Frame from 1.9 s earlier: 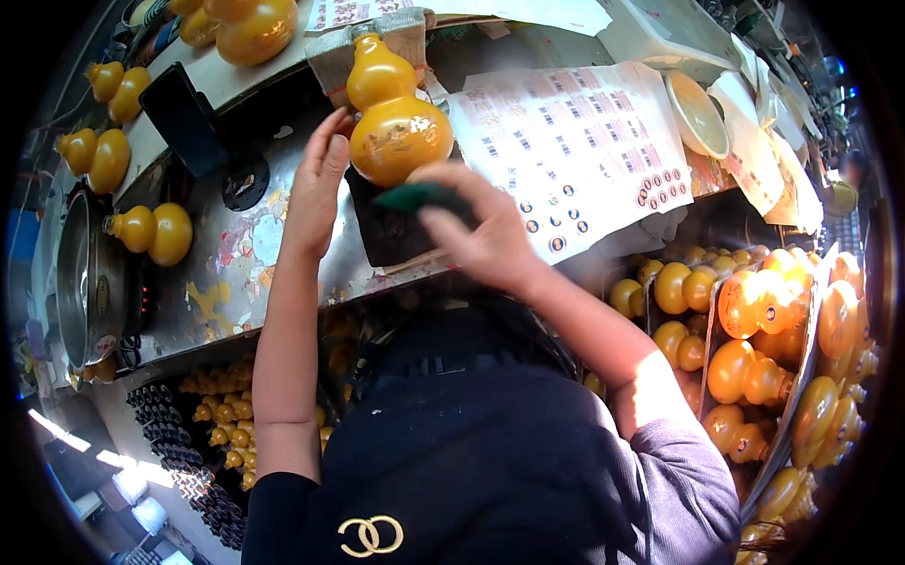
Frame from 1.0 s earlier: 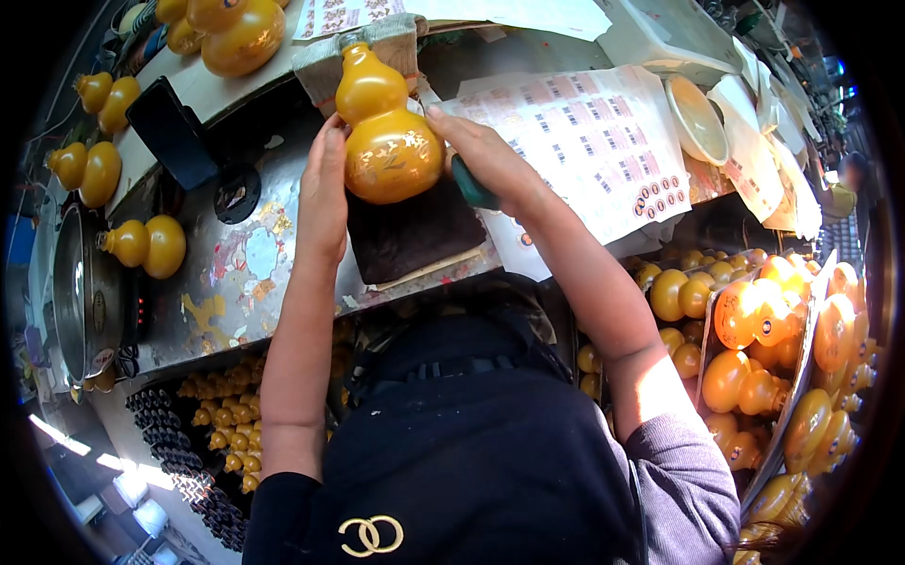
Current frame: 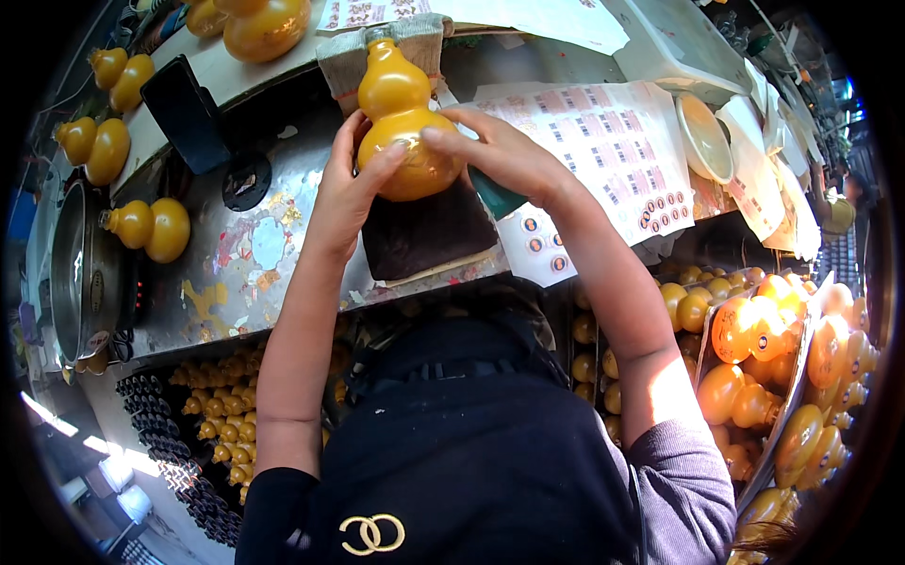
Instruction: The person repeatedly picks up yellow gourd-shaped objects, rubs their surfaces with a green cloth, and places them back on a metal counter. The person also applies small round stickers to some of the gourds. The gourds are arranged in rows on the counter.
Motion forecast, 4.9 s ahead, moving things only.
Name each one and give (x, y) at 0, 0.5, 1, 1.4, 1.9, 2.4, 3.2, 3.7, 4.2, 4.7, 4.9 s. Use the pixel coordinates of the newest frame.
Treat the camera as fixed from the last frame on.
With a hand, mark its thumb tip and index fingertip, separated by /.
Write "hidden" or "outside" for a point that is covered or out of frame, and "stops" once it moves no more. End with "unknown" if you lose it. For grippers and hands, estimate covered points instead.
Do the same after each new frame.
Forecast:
green scraper card: (495, 194) (489, 187) (485, 187) (494, 182) (486, 189) (487, 202) (439, 149) (401, 81) (443, 110) (473, 123) (490, 141)
left hand: (395, 141)/(374, 110) (408, 126)/(380, 106) (389, 113)/(380, 99) (361, 142)/(380, 128) (357, 144)/(372, 127) (354, 147)/(371, 126) (357, 142)/(381, 121) (343, 137)/(379, 119) (374, 132)/(379, 108) (366, 121)/(386, 103) (362, 121)/(386, 104)
right hand: (431, 132)/(429, 127) (426, 119)/(426, 139) (417, 127)/(435, 126) (446, 115)/(433, 141) (449, 118)/(432, 145) (447, 134)/(430, 140) (442, 158)/(439, 122) (397, 80)/(392, 54) (440, 102)/(443, 80) (475, 114)/(490, 101) (486, 136)/(507, 123)

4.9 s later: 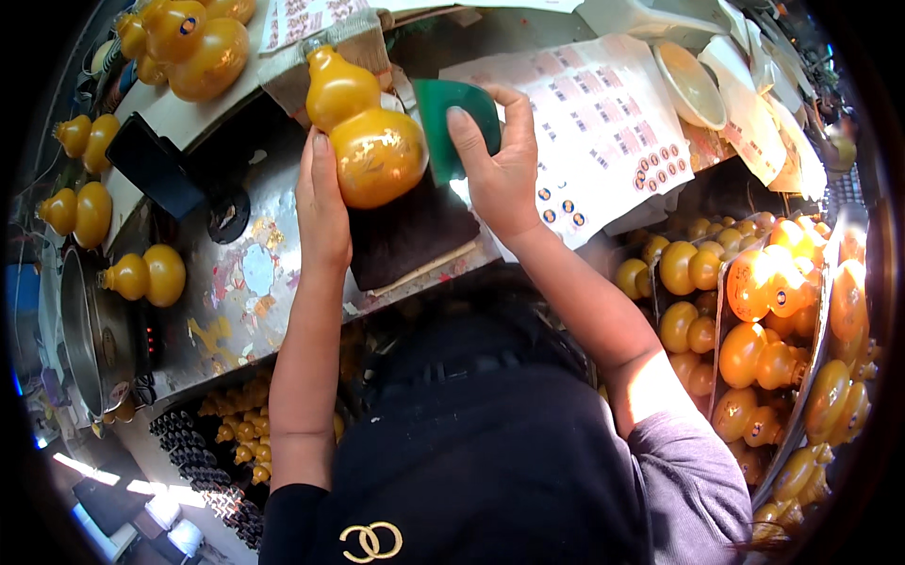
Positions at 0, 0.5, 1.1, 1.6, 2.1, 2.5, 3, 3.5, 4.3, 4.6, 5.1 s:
green scraper card: (452, 127) (440, 148) (373, 192) (336, 241) (422, 173) (387, 129) (380, 116) (348, 117) (407, 200) (398, 85) (602, 276)
left hand: (315, 136)/(341, 111) (314, 133)/(345, 118) (322, 106)/(357, 101) (322, 105)/(357, 101) (319, 107)/(355, 102) (319, 106)/(355, 100) (325, 146)/(335, 120) (304, 155)/(334, 125) (330, 154)/(335, 127) (317, 162)/(324, 132) (292, 192)/(285, 161)
right hand: (446, 123)/(468, 105) (433, 138)/(465, 116) (391, 218)/(360, 208) (365, 247)/(334, 239) (437, 206)/(429, 205) (386, 132)/(370, 99) (365, 118)/(352, 89) (337, 114)/(316, 97) (421, 198)/(402, 172) (394, 88)/(393, 66) (600, 219)/(598, 234)

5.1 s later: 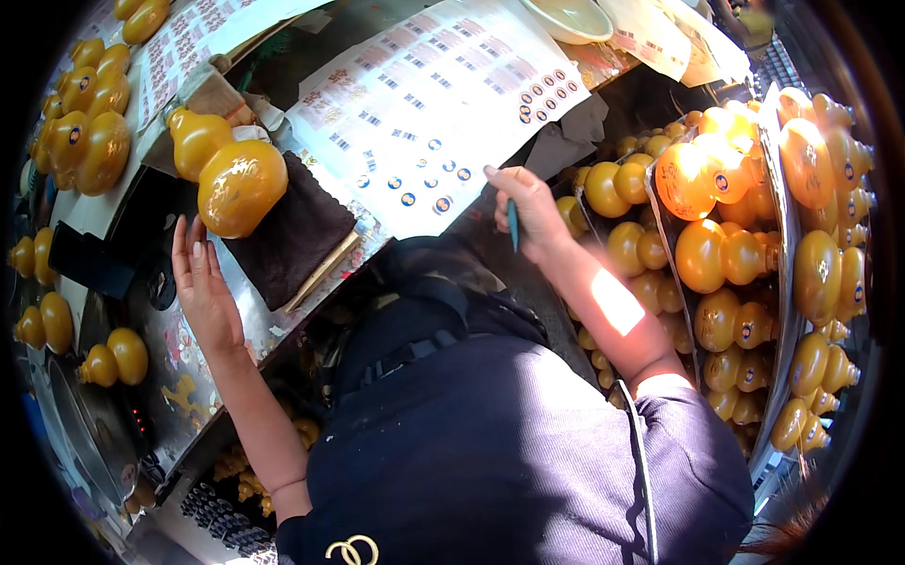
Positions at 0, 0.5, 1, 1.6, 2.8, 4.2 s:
green scraper card: (512, 223) (521, 226) (288, 70) (312, 143) (299, 144) (307, 150)
small round sticker: hidden (486, 173) (212, 138) stops
left hand: (193, 244)/(184, 218) (192, 245)/(185, 222) (180, 165)/(190, 145) (196, 149)/(200, 138) stops
right hand: (489, 167)/(495, 183) (496, 177)/(496, 179) (218, 126)/(224, 108) (214, 132)/(242, 134) (205, 139)/(238, 140) (207, 152)/(240, 139)

